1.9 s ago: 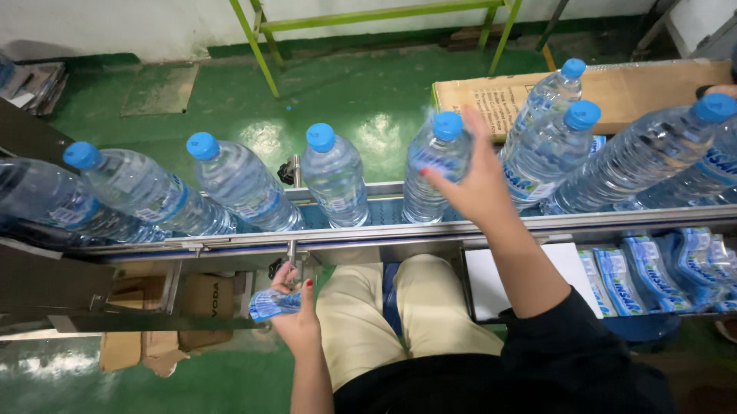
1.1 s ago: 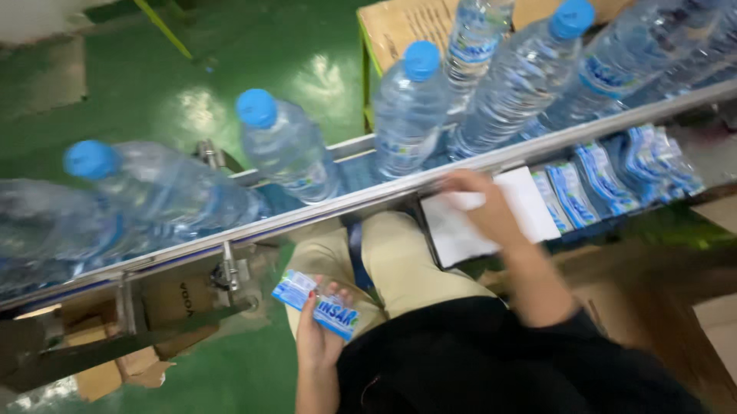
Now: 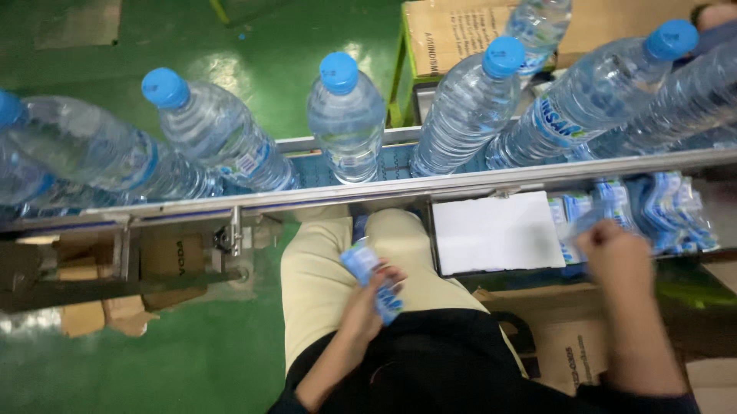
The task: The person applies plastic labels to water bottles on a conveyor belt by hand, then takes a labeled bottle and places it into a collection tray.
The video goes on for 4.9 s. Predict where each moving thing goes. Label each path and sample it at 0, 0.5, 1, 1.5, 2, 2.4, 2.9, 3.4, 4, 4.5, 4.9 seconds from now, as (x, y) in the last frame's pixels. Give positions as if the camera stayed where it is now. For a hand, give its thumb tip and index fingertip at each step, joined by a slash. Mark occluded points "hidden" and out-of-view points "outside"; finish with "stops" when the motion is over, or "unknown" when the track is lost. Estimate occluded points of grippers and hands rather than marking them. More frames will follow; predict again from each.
bunch of blue plastic labels: (372, 279) (351, 249) (341, 260) (319, 277) (291, 286) (278, 294) (276, 295) (271, 300) (272, 305) (260, 301) (241, 290)
blue plastic sleeve label: (585, 224) (374, 288) (364, 282) (343, 292) (321, 67) (100, 64) (93, 129) (76, 187) (49, 188) outside outside
blue plastic sleeve label: hidden hidden hidden hidden hidden hidden hidden hidden hidden (206, 257) (264, 268)
left hand: (383, 270)/(386, 262) (364, 251)/(378, 244) (359, 257)/(362, 236) (335, 266)/(330, 260) (295, 276)/(292, 267) (282, 281)/(278, 274) (279, 282)/(276, 274) (276, 286)/(270, 280) (272, 292)/(269, 285) (245, 287)/(255, 281) (239, 257)/(245, 270)
right hand: (576, 238)/(586, 240) (377, 292)/(374, 268) (376, 278)/(390, 251) (352, 274)/(354, 265) (394, 72)/(405, 94) (257, 68)/(264, 69) (191, 96)/(202, 67) (144, 159)/(147, 52) (103, 163)/(95, 44) (168, 242)/(171, 182) (258, 270)/(267, 225)

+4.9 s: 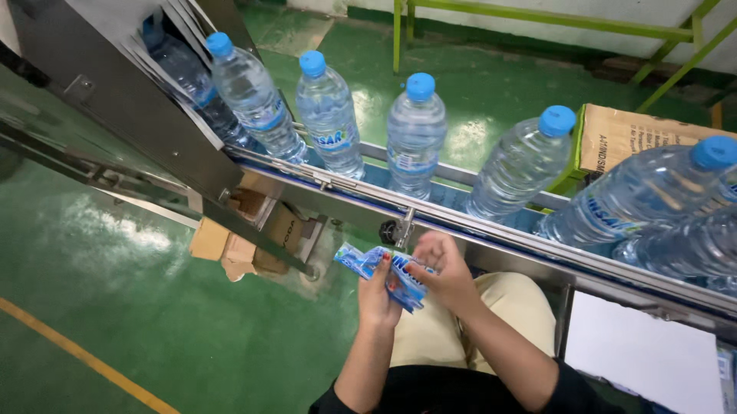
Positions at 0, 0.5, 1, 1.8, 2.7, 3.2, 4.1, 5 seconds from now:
bunch of blue plastic labels: (378, 277) (376, 275) (381, 281) (375, 290) (331, 217) (287, 132) (245, 183) (412, 291)
blue plastic sleeve label: (401, 269) (462, 219) (444, 124) (390, 156) (338, 140) (312, 124) (290, 90) (290, 90)
blue plastic sleeve label: hidden hidden hidden hidden (517, 266) (560, 46) (442, 125) (345, 123)
left hand: (390, 249)/(387, 262) (377, 256)/(380, 248) (384, 267)/(382, 259) (381, 273)/(377, 263) (367, 208)/(347, 212) (317, 124)/(282, 133) (269, 158)/(246, 161) (422, 281)/(417, 274)
right hand: (405, 267)/(424, 234) (477, 229)/(472, 229) (435, 137)/(478, 83) (375, 163)/(428, 106) (527, 255)/(522, 253) (538, 93)/(534, 102) (400, 150)/(455, 87) (447, 294)/(446, 289)

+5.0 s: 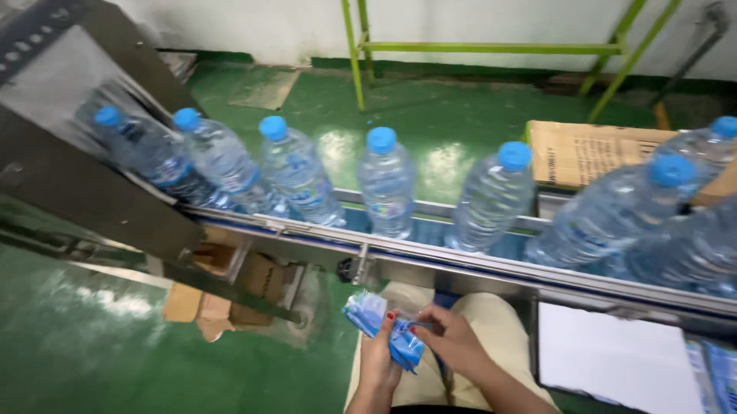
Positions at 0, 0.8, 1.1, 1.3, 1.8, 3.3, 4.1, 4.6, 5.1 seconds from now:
bunch of blue plastic labels: (383, 329) (373, 336) (370, 338) (370, 337) (409, 336) (415, 344) (433, 336) (429, 341) (428, 344)
blue plastic sleeve label: (400, 335) (414, 201) (394, 216) (286, 193) stops
blue plastic sleeve label: hidden hidden hidden hidden (441, 349) (466, 235) (342, 193) stops
blue plastic sleeve label: hidden hidden hidden hidden hidden hidden (462, 345) outside (554, 215)
left hand: (392, 317)/(387, 310) (379, 321)/(378, 313) (377, 322)/(376, 316) (378, 324)/(376, 321) (418, 330)/(418, 321) (423, 332)/(423, 326) (445, 326)/(444, 318) (438, 326)/(438, 320) (435, 325)/(433, 322)
right hand: (413, 328)/(412, 323) (412, 200)/(455, 127) (396, 215)/(446, 152) (405, 240)/(454, 188) (445, 338)/(447, 332) (432, 212)/(484, 147) (475, 338)/(473, 335) (691, 190)/(691, 186) (525, 205)/(598, 159)

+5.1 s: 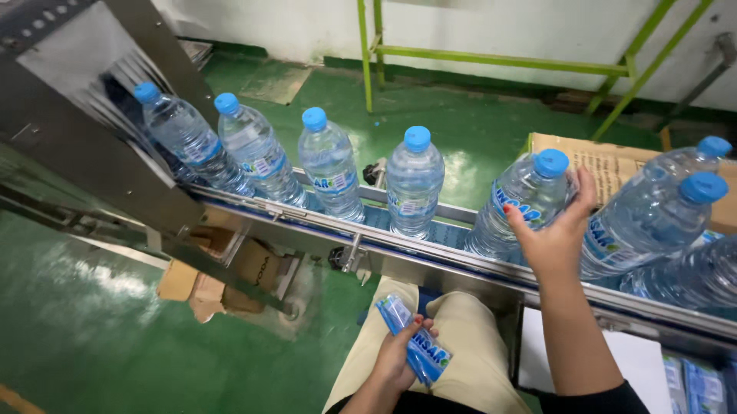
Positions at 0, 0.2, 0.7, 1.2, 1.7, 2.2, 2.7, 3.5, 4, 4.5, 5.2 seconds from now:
bunch of blue plastic labels: (412, 339) (414, 340) (411, 336) (417, 341) (408, 339) (411, 336) (417, 337) (401, 342) (395, 343) (397, 342) (401, 338)
blue plastic sleeve label: (521, 205) (494, 212) (369, 146) stops
blue plastic sleeve label: hidden hidden hidden (469, 336) outside (577, 214) (288, 156) stops
left hand: (421, 321)/(419, 318) (420, 322)/(419, 320) (424, 325)/(419, 322) (431, 327)/(428, 324) (419, 324)/(415, 320) (421, 323)/(418, 318) (427, 327)/(425, 322) (412, 330)/(413, 327) stops
right hand: (512, 207)/(583, 167) (483, 211)/(560, 167) (443, 319)/(466, 284) (476, 344)/(482, 343) (688, 197)/(698, 196) (535, 223)/(635, 182) (517, 282)/(567, 261) (411, 343)/(414, 328) (409, 344)/(410, 327) (410, 342)/(416, 326) (420, 339)/(423, 339)

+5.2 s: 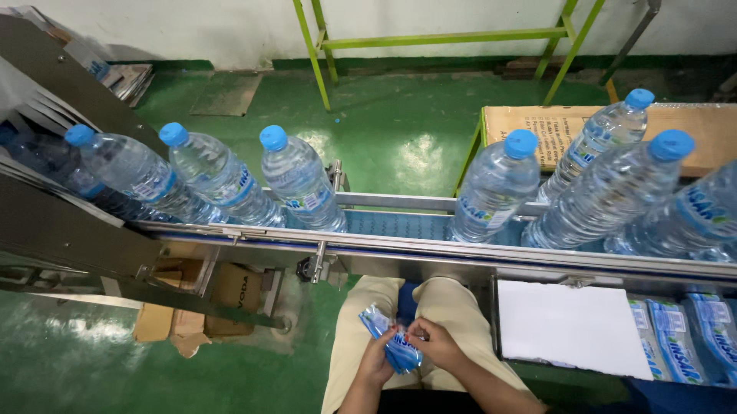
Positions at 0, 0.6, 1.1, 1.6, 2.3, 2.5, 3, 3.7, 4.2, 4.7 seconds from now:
bunch of blue plastic labels: (388, 338) (387, 341) (391, 341) (395, 340) (394, 341) (391, 341) (394, 341) (400, 344) (392, 344) (383, 323)
blue plastic sleeve label: (398, 343) (661, 229) (490, 214) (455, 224) (249, 214) stops
blue plastic sleeve label: hidden hidden hidden hidden (406, 343) (403, 341) (407, 340) (626, 126) (493, 178) (452, 197)
left hand: (397, 328)/(397, 324) (394, 330)/(392, 324) (401, 331)/(399, 325) (405, 330)/(404, 325) (405, 326)/(402, 328) (403, 325)/(401, 325) (401, 328)/(403, 325) (406, 333)/(407, 332) (398, 332)/(399, 329) (390, 311)/(386, 303)
right hand: (405, 336)/(408, 335) (706, 243)/(685, 244) (500, 190)/(571, 140) (459, 216)/(530, 161) (414, 348)/(416, 341) (409, 352)/(415, 328) (415, 337)/(416, 338) (627, 162)/(628, 172) (473, 188)/(540, 134) (433, 210)/(502, 158)

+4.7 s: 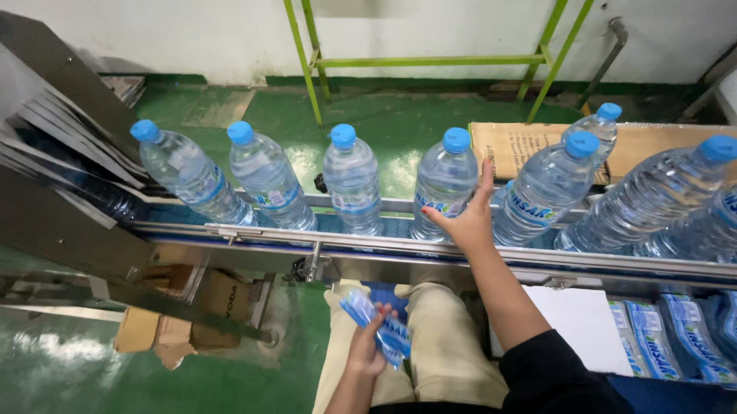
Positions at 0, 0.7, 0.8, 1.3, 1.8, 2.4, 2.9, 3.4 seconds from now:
bunch of blue plastic labels: (377, 327) (394, 319) (396, 321) (401, 332) (394, 337) (396, 338) (391, 354) (388, 352)
blue plastic sleeve label: (443, 202) (387, 206) (387, 206) (387, 206) (387, 206) (387, 206) hidden hidden
blue plastic sleeve label: hidden (411, 330) (412, 332) (670, 180) (524, 186) (466, 209) (424, 215) (424, 215)
blue plastic sleeve label: hidden hidden hidden hidden hidden hidden (415, 363) (441, 344)
left hand: (384, 315)/(380, 308) (414, 317)/(407, 313) (416, 319)/(410, 314) (406, 319)/(406, 312) (401, 323)/(402, 317) (403, 325)/(403, 323) (413, 341)/(410, 341) (416, 341)/(407, 340)
right hand: (426, 212)/(490, 163) (425, 339)/(426, 330) (428, 336)/(430, 334) (657, 204)/(656, 214) (507, 192)/(568, 131) (459, 217)/(518, 157) (428, 364)/(430, 348) (471, 358)/(471, 357)

